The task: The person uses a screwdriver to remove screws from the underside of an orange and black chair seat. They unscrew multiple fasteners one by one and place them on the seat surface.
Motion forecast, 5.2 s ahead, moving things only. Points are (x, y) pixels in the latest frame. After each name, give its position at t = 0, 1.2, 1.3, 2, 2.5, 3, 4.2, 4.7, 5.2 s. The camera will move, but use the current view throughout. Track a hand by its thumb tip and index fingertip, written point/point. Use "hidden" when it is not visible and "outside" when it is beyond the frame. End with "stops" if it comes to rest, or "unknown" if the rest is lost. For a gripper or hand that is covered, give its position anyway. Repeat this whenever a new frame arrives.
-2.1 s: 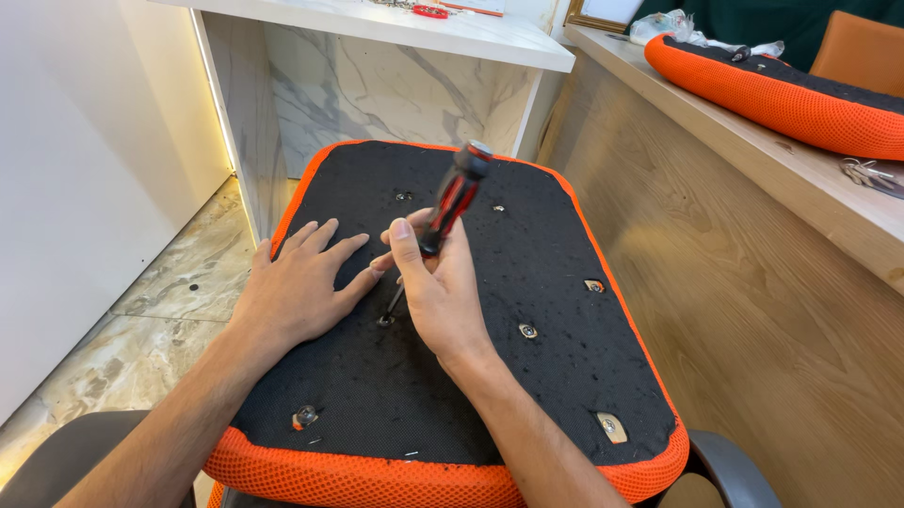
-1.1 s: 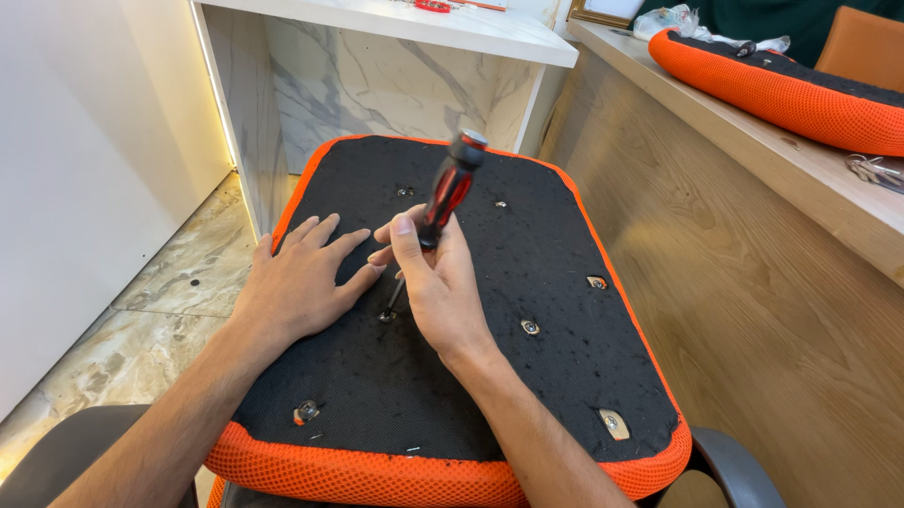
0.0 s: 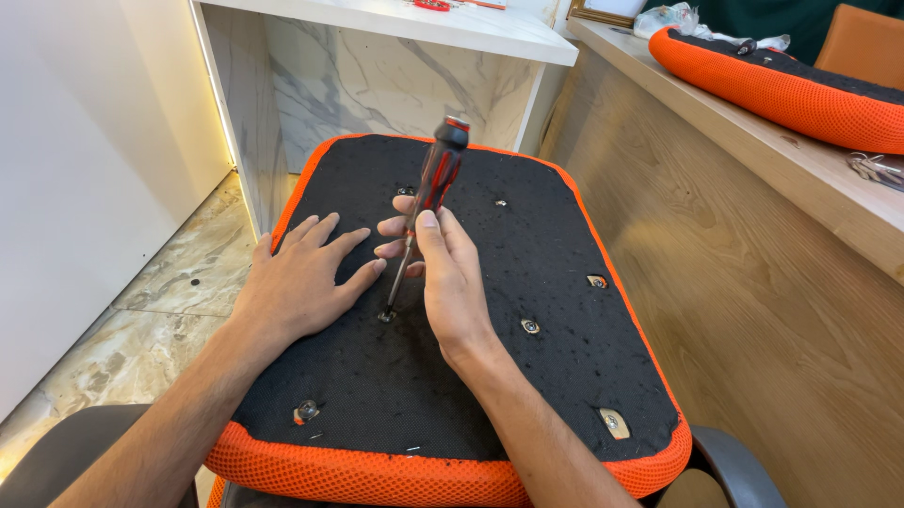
red and black screwdriver: (429, 198) (434, 209) (436, 203) (421, 199) (441, 207) (411, 202) (452, 207) (510, 201) (602, 275)
left hand: (375, 271)/(361, 231) (375, 272)/(361, 231) (372, 273)/(360, 233) (375, 272)/(361, 231) (376, 272)/(360, 232) (377, 271)/(361, 231) (376, 324)/(403, 248) (387, 317)/(383, 306) (356, 284)/(301, 237)
right hand: (427, 215)/(398, 206) (392, 223)/(386, 221) (413, 220)/(391, 221) (403, 214)/(397, 213) (411, 210)/(405, 218) (391, 220)/(401, 209) (425, 222)/(410, 199) (488, 212)/(473, 205) (583, 266)/(583, 287)

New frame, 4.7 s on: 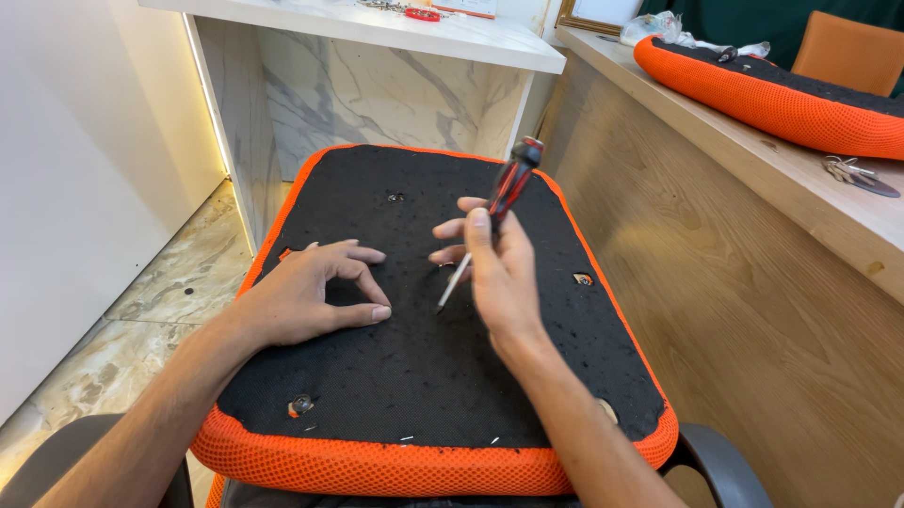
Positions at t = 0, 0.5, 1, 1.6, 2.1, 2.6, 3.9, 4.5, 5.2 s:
red and black screwdriver: (500, 206) (592, 278) (586, 261) (657, 266) (655, 262) (655, 263) (647, 268) (656, 281) (625, 267)
orange and black chair seat: (435, 301) (435, 296) (429, 285) (434, 287) (429, 283) (427, 285) stops
left hand: (381, 322)/(377, 311) (350, 289)/(294, 243) (338, 268)/(289, 229) (537, 436)/(555, 386) (539, 420)/(572, 382) (540, 419)/(568, 384) (540, 422)/(568, 386) (539, 421)/(567, 385) (580, 400)/(568, 377)
right hand: (479, 217)/(464, 210) (573, 270)/(574, 290) (574, 248)/(565, 274) (667, 254)/(625, 259) (662, 251)/(623, 254) (659, 255)/(624, 257) (695, 250)/(630, 277) (707, 253)/(645, 301) (622, 260)/(597, 252)

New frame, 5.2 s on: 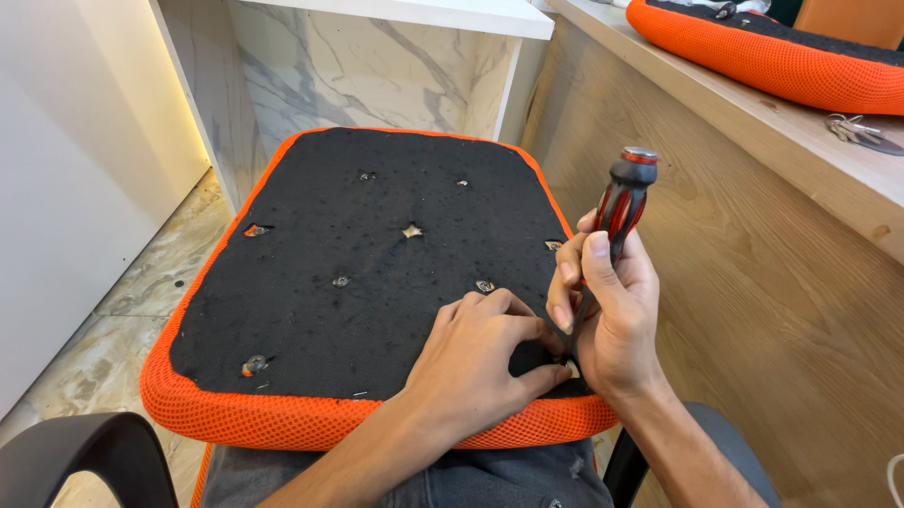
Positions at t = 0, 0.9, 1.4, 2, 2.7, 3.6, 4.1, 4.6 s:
red and black screwdriver: (610, 237) (604, 247) (592, 248) (618, 243) (616, 253) (579, 276) (596, 260) (599, 254)
orange and black chair seat: (395, 270) (392, 277) (391, 282) stops
left hand: (564, 380)/(553, 357) (565, 374)/(549, 353) (561, 378)/(543, 357) (558, 375)/(543, 349) (555, 378)/(541, 361) (551, 375)/(534, 353) (560, 394)/(539, 350) (552, 437)/(532, 354)
right hand: (605, 230)/(580, 223) (642, 242)/(575, 236) (618, 249)/(559, 249) (642, 243)/(583, 232) (643, 154)/(615, 222) (635, 264)/(556, 254) (650, 250)/(569, 252) (645, 247)/(578, 244)

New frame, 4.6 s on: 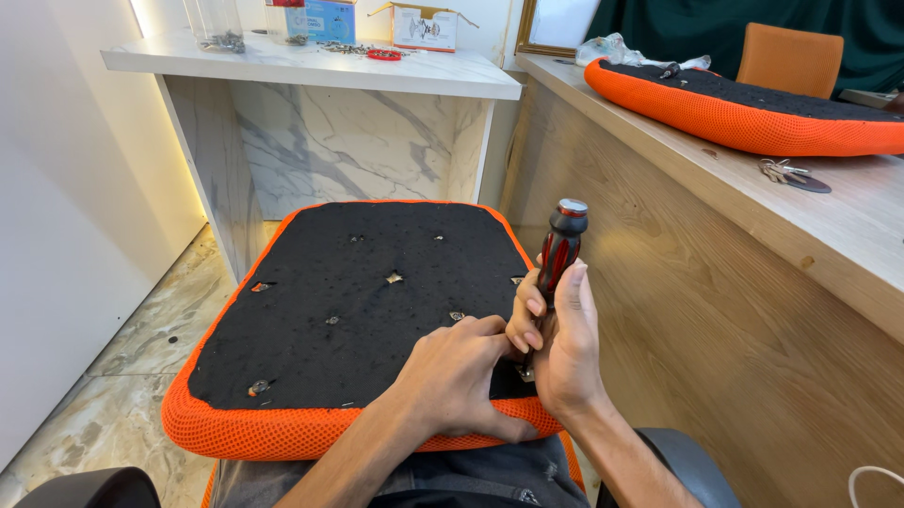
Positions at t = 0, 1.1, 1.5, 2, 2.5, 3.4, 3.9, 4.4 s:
left hand: (527, 437)/(509, 367) (527, 436)/(511, 365) (527, 427)/(508, 367) (523, 422)/(509, 363) (528, 416)/(512, 369) (501, 376)/(511, 370) (518, 382)/(512, 368) (506, 380)/(501, 338)

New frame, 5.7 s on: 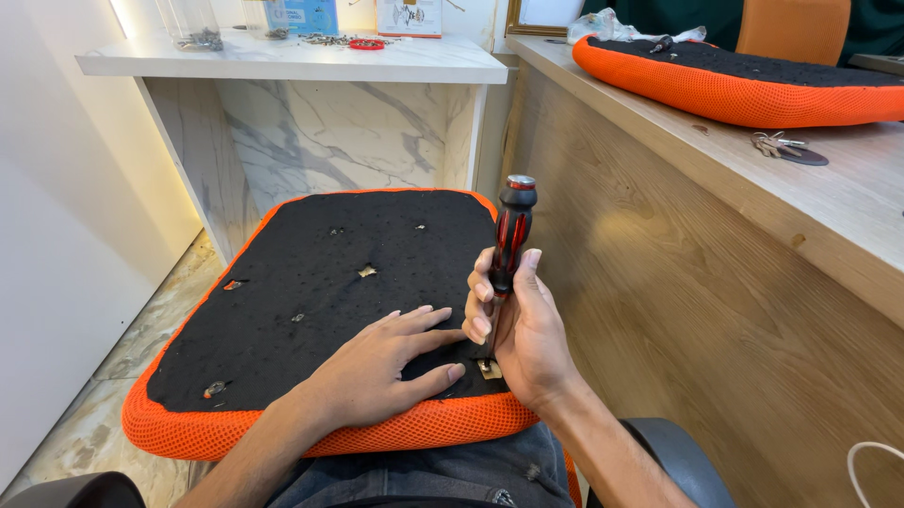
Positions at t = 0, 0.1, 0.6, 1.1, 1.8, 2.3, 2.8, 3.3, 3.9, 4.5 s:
red and black screwdriver: (506, 257) (502, 254) (506, 252) (485, 250) (477, 251) (471, 253) (483, 251) (485, 249) (491, 246) (479, 249)
right hand: (540, 244)/(480, 264) (540, 251)/(480, 256) (535, 245)/(478, 272) (505, 261)/(472, 263) (492, 265)/(464, 240) (500, 257)/(454, 266) (522, 256)/(467, 263) (514, 246)/(459, 269) (503, 256)/(463, 269) (487, 267)/(461, 261)

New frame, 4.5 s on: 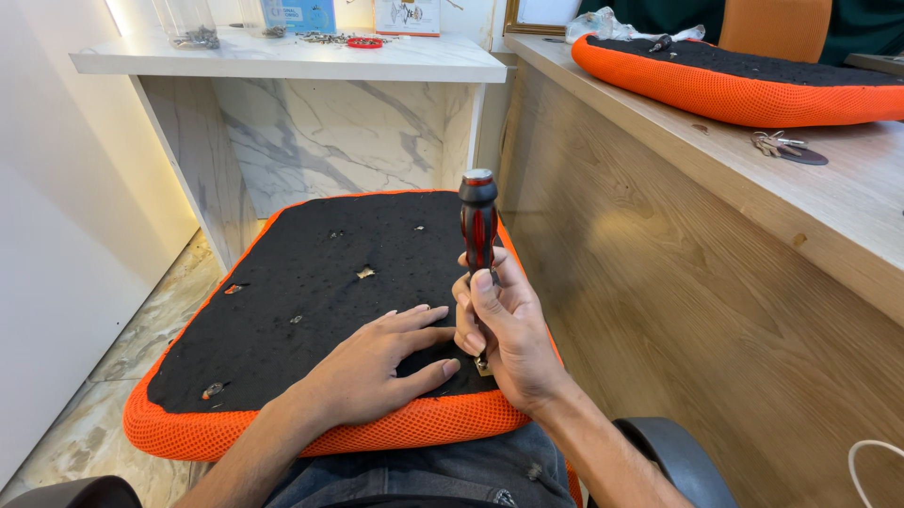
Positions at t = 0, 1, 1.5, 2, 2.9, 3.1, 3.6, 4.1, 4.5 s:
right hand: (487, 268)/(461, 261) (521, 259)/(470, 258) (511, 248)/(460, 264) (520, 255)/(469, 256) (517, 251)/(469, 266) (507, 254)/(470, 262) (511, 255)/(463, 266) (519, 253)/(470, 271) (523, 253)/(469, 268)

